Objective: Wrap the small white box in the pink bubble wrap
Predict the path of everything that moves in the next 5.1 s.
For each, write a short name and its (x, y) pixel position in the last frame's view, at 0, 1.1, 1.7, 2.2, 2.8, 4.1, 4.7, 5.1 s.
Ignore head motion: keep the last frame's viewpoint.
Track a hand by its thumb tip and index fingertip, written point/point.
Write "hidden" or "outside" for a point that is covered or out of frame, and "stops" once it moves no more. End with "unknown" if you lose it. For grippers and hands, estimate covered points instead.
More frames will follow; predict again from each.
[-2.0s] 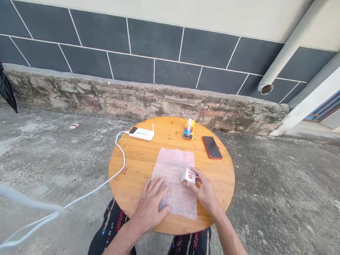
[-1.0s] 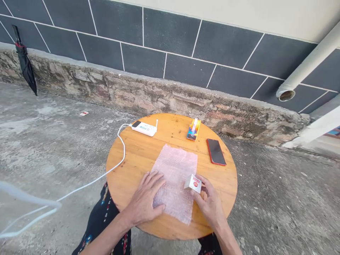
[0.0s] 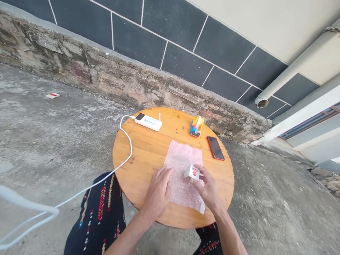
small white box with red logo: (192, 173) (212, 177) (221, 178) stops
left hand: (165, 184)/(175, 169) (167, 184)/(176, 172) (168, 185)/(175, 179) (179, 175)/(186, 169) (177, 175)/(182, 166) (190, 164)/(197, 162) (174, 170)/(180, 163) (175, 182)/(182, 172)
right hand: (193, 179)/(195, 166) (216, 183)/(216, 171) (203, 191)/(202, 180) (192, 180)/(189, 167) (193, 185)/(193, 174) (193, 167)/(194, 158) stops

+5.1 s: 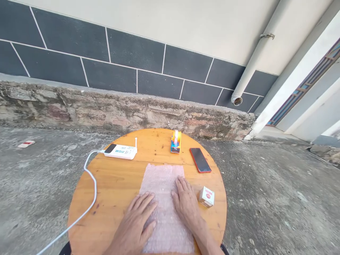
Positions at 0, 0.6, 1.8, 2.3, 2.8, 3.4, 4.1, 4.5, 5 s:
small white box with red logo: (207, 197) (207, 197) (162, 200) stops
left hand: (151, 222)/(159, 204) (150, 222)/(158, 206) (141, 219)/(149, 200) (141, 218)/(150, 198) (141, 217)/(150, 199) (141, 218)/(150, 200) (140, 218)/(149, 201) (151, 239)/(162, 236) (147, 238)/(156, 241)
right hand: (175, 194)/(174, 181) (216, 172)/(210, 169) (165, 207)/(162, 190) (163, 208)/(161, 190) (162, 210)/(160, 192) (163, 208)/(160, 191) (173, 248)/(162, 244) (172, 228)/(167, 213) (168, 208)/(162, 193)

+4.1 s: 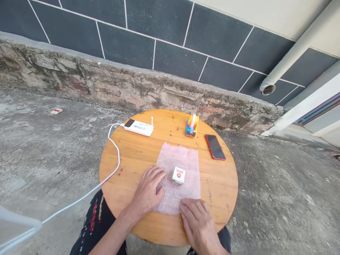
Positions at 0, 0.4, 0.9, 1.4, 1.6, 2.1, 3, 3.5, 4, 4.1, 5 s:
small white box with red logo: (178, 176) (178, 176) (179, 176) (178, 186) stops
left hand: (159, 187)/(167, 175) (169, 204)/(178, 205) (166, 203)/(173, 207) (171, 196)/(178, 200) (173, 189)/(177, 191) (167, 203)/(174, 207) (174, 183)/(177, 186) (174, 181)/(177, 183) (175, 182)/(179, 185) (173, 187)/(179, 190) (170, 193)/(176, 197)
right hand: (188, 216)/(178, 210) (188, 200)/(184, 188) (183, 184)/(180, 170) (184, 191)/(177, 180) (200, 186)/(187, 180) (185, 194)/(181, 175) (200, 186)/(193, 175) (193, 187)/(192, 178) (201, 172)/(197, 170) (194, 172)/(191, 172) (181, 190)/(179, 176)

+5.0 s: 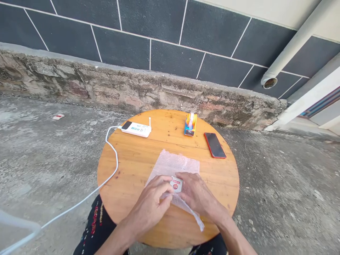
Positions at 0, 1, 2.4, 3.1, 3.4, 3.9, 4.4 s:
small white box with red logo: (176, 185) (175, 191) (173, 190) stops
left hand: (167, 195)/(173, 199) (171, 183)/(175, 183) (162, 184)/(155, 182) (164, 184)/(162, 188) (164, 182)/(162, 185) (163, 188)/(166, 188) (166, 183)/(166, 185)
right hand: (179, 191)/(176, 177) (180, 197)/(174, 189) (180, 196)/(174, 191) stops

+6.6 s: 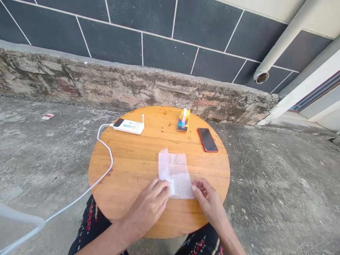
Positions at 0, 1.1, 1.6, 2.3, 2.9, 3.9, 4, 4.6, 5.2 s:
right hand: (194, 186)/(192, 183) (189, 187)/(187, 194) (185, 185)/(186, 195) (180, 187)/(186, 197) (176, 188)/(179, 181) (182, 190)/(187, 180) (183, 193)/(188, 180) (185, 191)/(187, 181) (182, 187)/(186, 192)

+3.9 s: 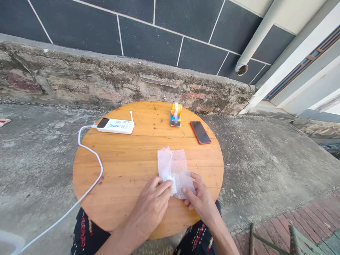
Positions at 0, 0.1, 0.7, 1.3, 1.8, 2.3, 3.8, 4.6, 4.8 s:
pink bubble wrap sheet: (175, 174) (174, 173) (174, 172) (173, 172) (172, 171) (169, 170) stops
left hand: (167, 193)/(176, 193) (167, 194)/(175, 194) (167, 193)/(175, 194) (168, 194)/(173, 197) (168, 194)/(173, 196) (167, 194)/(174, 193) (166, 192)/(176, 191) (164, 190)/(170, 196) (165, 189)/(169, 197)
right hand: (184, 185)/(186, 174) (185, 188)/(187, 174) (186, 185)/(186, 175) (182, 181)/(187, 186) (180, 181)/(179, 183) (177, 190)/(171, 183) (175, 190)/(174, 172) (180, 169)/(176, 175) (178, 169)/(175, 175)

